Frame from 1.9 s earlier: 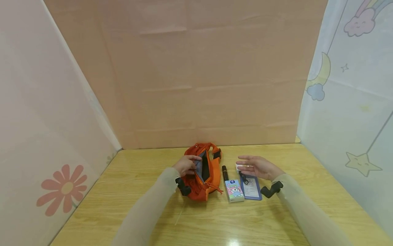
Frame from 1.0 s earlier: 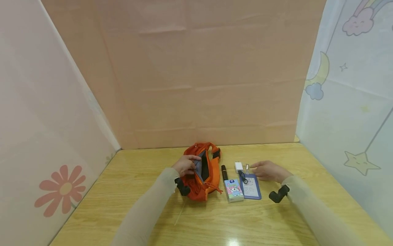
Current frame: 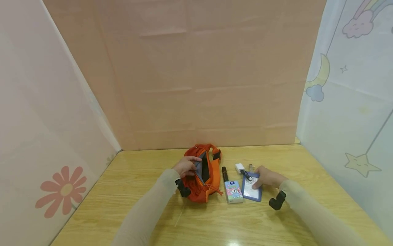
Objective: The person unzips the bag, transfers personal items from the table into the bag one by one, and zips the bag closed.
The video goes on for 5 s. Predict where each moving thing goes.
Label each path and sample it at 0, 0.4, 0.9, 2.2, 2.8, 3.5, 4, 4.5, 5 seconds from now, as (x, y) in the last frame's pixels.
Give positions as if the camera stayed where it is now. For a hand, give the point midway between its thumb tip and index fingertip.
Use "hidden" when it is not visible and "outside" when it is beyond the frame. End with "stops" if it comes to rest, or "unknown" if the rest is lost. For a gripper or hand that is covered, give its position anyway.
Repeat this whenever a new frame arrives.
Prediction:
blue ID card holder: (252, 187) (260, 183) (257, 169) (218, 175) (214, 174) (212, 175) (212, 173) stops
right hand: (259, 183) (265, 176) (262, 165) (222, 171) (218, 169) stops

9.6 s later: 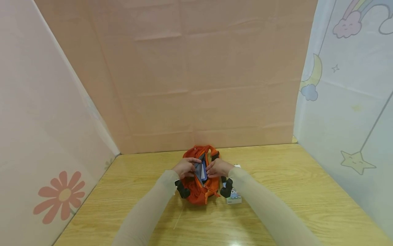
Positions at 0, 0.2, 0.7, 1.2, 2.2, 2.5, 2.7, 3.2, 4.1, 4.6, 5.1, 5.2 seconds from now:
right hand: (210, 174) (209, 172) (216, 166) (239, 165) (237, 185) (236, 188) (235, 189) (234, 192) (234, 193) (234, 194) (235, 190) (235, 189)

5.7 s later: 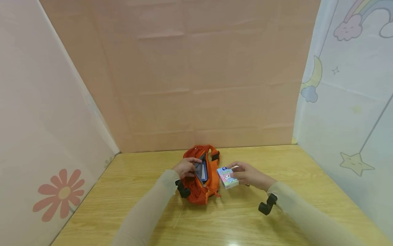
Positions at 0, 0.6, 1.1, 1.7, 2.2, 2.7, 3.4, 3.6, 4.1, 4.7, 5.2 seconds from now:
colorful tissue pack: (228, 177) (217, 162) (212, 164) (209, 169) stops
right hand: (232, 173) (225, 160) (218, 161) (214, 166) (215, 168) (214, 169) (213, 169) (214, 170) (213, 169) (210, 167) (212, 170)

